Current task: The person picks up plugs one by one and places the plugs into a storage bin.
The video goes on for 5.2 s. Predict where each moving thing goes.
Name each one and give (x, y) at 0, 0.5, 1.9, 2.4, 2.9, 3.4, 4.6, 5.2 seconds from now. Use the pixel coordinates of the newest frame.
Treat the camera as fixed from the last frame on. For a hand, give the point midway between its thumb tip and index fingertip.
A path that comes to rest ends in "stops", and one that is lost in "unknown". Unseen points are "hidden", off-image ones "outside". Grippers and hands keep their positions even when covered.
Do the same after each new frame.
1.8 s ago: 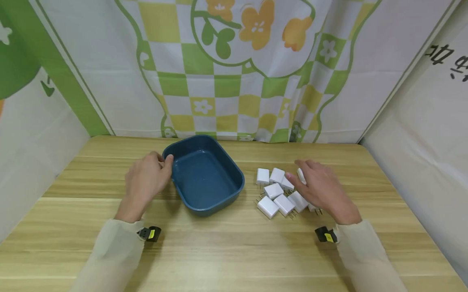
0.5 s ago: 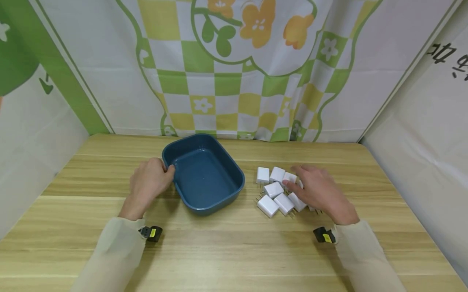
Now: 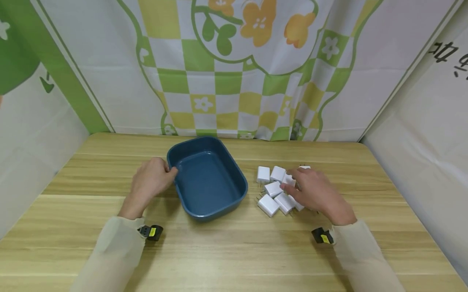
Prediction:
blue plastic storage bin: (207, 178) (214, 185) (220, 191) stops
white charger plug: (268, 205) (268, 205) (266, 205) (267, 206) (270, 201) (273, 197) (271, 177) (244, 165)
left hand: (166, 174) (172, 177) (179, 180) stops
right hand: (277, 178) (269, 186) (262, 209) (262, 210) (266, 204) (268, 200) (263, 180) (237, 166)

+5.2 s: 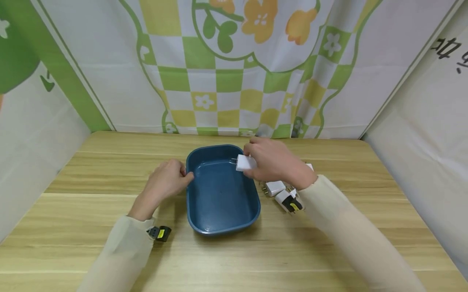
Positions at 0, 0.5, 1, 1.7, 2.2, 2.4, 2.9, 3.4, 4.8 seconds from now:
white charger plug: (246, 163) (233, 158) (225, 160) (224, 162) (220, 164) (220, 165) (223, 168) (225, 169) (226, 171)
right hand: (238, 164) (230, 160) (223, 161) (222, 161) (219, 163) stops

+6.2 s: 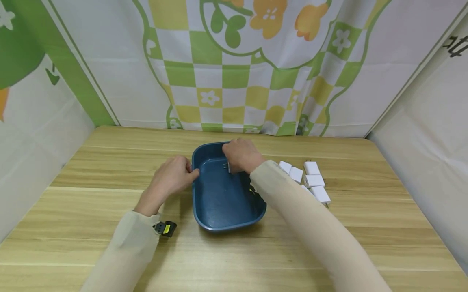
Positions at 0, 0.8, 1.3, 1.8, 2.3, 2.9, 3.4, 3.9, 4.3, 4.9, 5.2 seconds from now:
right hand: (226, 162) (227, 161) (230, 160) (243, 163) (258, 169) (270, 180) (276, 187) (281, 193) (281, 195) (278, 198) (277, 201)

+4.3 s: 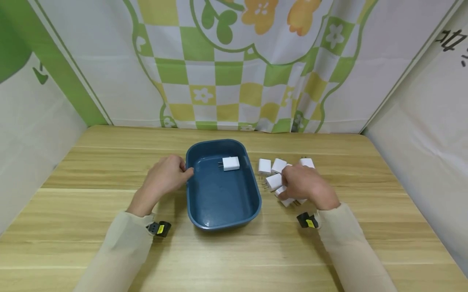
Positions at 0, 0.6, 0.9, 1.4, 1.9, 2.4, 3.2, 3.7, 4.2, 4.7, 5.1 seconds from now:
white charger plug: (285, 196) (284, 199) (284, 200) (283, 201) (284, 201) (283, 200) (282, 196) (284, 193) (284, 187) (284, 180) (282, 175)
right hand: (276, 192) (273, 196) (272, 198) (274, 201) (276, 201) (275, 200) (277, 198) (278, 196) (276, 186) (274, 179) (273, 175)

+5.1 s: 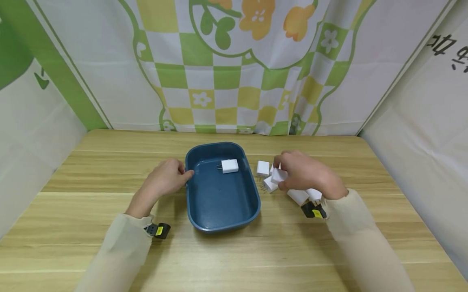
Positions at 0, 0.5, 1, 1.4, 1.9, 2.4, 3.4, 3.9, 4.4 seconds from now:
white charger plug: (279, 176) (275, 168) (262, 162) (251, 160) (234, 159) (219, 161) (209, 163) (206, 165) (202, 166)
right hand: (271, 177) (266, 169) (254, 164) (243, 160) (229, 162) (214, 163) (203, 165) (201, 167) (198, 168)

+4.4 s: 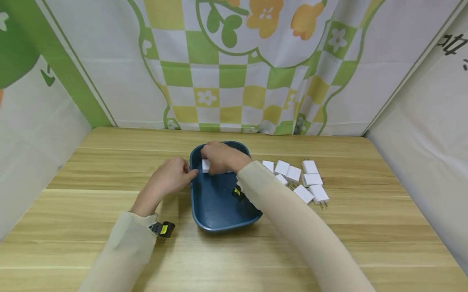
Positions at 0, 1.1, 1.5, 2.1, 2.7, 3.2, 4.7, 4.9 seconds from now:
right hand: (202, 167) (201, 167) (201, 167) (202, 167) (203, 160) (206, 160) (241, 164) (243, 165)

